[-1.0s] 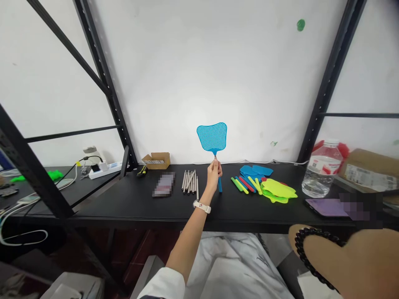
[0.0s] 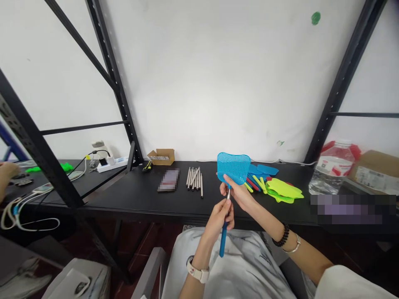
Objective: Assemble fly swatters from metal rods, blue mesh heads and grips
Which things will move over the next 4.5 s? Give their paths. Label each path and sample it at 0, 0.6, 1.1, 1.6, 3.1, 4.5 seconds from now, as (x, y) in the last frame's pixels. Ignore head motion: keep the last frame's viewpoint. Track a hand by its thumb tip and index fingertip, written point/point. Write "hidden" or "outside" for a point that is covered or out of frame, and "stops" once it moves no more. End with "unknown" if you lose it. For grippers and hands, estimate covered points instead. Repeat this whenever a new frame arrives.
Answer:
blue mesh swatter head: (233, 168) (248, 157) (255, 150) (321, 134) (253, 154) (239, 90)
telescopic metal rod with blue grip: (226, 220) (212, 176) (212, 171) (125, 140) (188, 160) (228, 160)
left hand: (230, 200)/(231, 210) (215, 178)/(212, 177) (211, 175)/(206, 175) (118, 163)/(113, 177) (174, 170)/(169, 177) (228, 188)/(228, 191)
right hand: (226, 175)/(222, 178) (235, 160)/(233, 165) (241, 153)/(238, 158) (291, 128)/(293, 138) (244, 158)/(240, 164) (234, 94)/(235, 114)

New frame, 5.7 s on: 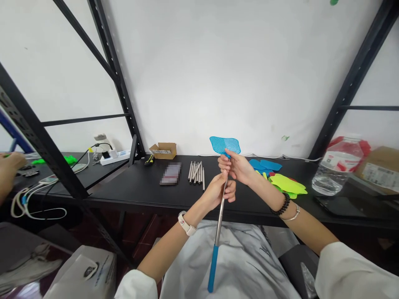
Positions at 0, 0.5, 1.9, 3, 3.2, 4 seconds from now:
blue mesh swatter head: (225, 145) (229, 142) (227, 142) (244, 116) (262, 101) (275, 108)
telescopic metal rod with blue grip: (220, 220) (224, 218) (216, 230) (227, 187) (241, 163) (282, 207)
left hand: (228, 170)/(234, 180) (229, 170)/(230, 184) (226, 167)/(222, 181) (232, 171)/(234, 179) (239, 176)/(240, 185) (261, 208)/(262, 220)
right hand: (225, 148)/(228, 161) (228, 147)/(228, 162) (225, 152)/(218, 169) (238, 128)/(238, 137) (258, 112)/(254, 114) (271, 114)/(268, 112)

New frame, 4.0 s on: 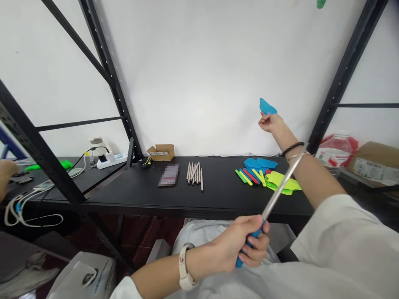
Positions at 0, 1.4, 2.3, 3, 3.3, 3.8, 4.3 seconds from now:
blue mesh swatter head: (267, 107) (240, 139) (268, 138) (275, 135) (277, 134) (271, 135) (266, 141)
telescopic metal rod with blue grip: (274, 201) (211, 184) (229, 200) (229, 200) (228, 200) (226, 200) (222, 195)
left hand: (255, 203)/(256, 214) (204, 203)/(203, 215) (215, 216)/(210, 229) (214, 217)/(210, 230) (214, 216)/(209, 229) (212, 216)/(207, 230) (211, 214)/(204, 221)
right hand: (264, 113)/(261, 111) (245, 145)/(248, 149) (266, 148)/(264, 151) (268, 149)/(265, 153) (267, 149)/(264, 152) (263, 150)/(263, 153) (258, 153)/(262, 161)

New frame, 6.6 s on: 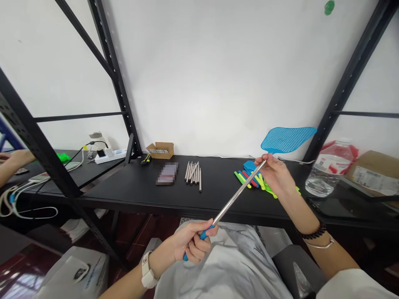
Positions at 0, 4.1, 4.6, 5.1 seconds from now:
blue mesh swatter head: (287, 140) (219, 180) stops
telescopic metal rod with blue grip: (228, 207) hidden (177, 222) (165, 222)
right hand: (267, 155)/(265, 158) (229, 176)/(222, 186) (234, 169)/(229, 171) (227, 178)/(226, 176)

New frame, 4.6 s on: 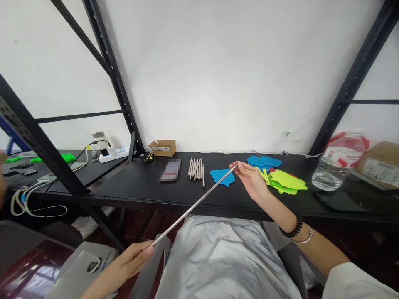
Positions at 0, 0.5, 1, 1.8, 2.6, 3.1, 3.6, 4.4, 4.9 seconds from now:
blue mesh swatter head: (222, 177) (222, 177) (223, 178) (249, 166) (248, 167) (247, 167) (248, 166) (242, 170) (244, 168)
telescopic metal rod with blue grip: (181, 219) (170, 218) (166, 221) (164, 225) (164, 230) (159, 231) (156, 233) (147, 238) (144, 237)
left hand: (156, 249)/(155, 262) (148, 244)/(137, 263) (145, 248)/(146, 254) (148, 246)/(152, 248) (142, 252)/(147, 253) (145, 248)/(147, 251) unknown
right hand: (238, 165)/(233, 167) (230, 174)/(230, 171) (220, 182)/(222, 168) (250, 161)/(251, 161) (251, 162)/(250, 159) (249, 162)/(248, 161) (252, 161)/(250, 158) (246, 163)/(244, 161) (248, 165)/(245, 162)

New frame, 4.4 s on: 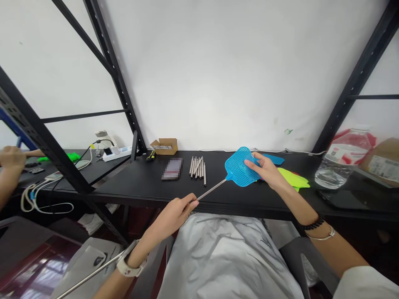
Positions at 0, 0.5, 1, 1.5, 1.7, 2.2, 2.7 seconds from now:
blue mesh swatter head: (243, 167) (245, 165) (246, 166) (260, 150) (259, 154) (257, 156) (252, 155)
telescopic metal rod with blue grip: (150, 233) (147, 232) (149, 231) (162, 226) (160, 226) (157, 225) (151, 227)
left hand: (196, 203)/(193, 211) (199, 198)/(189, 209) (200, 198)/(192, 209) (210, 191)/(208, 200) (208, 192)/(206, 199) (207, 191)/(201, 201) (210, 185)/(201, 197)
right hand: (247, 161)/(245, 158) (249, 162)/(246, 159) (250, 160)/(244, 157) (248, 159)/(242, 163) (245, 162)/(244, 164) (244, 163)/(239, 166) (241, 163)/(232, 165)

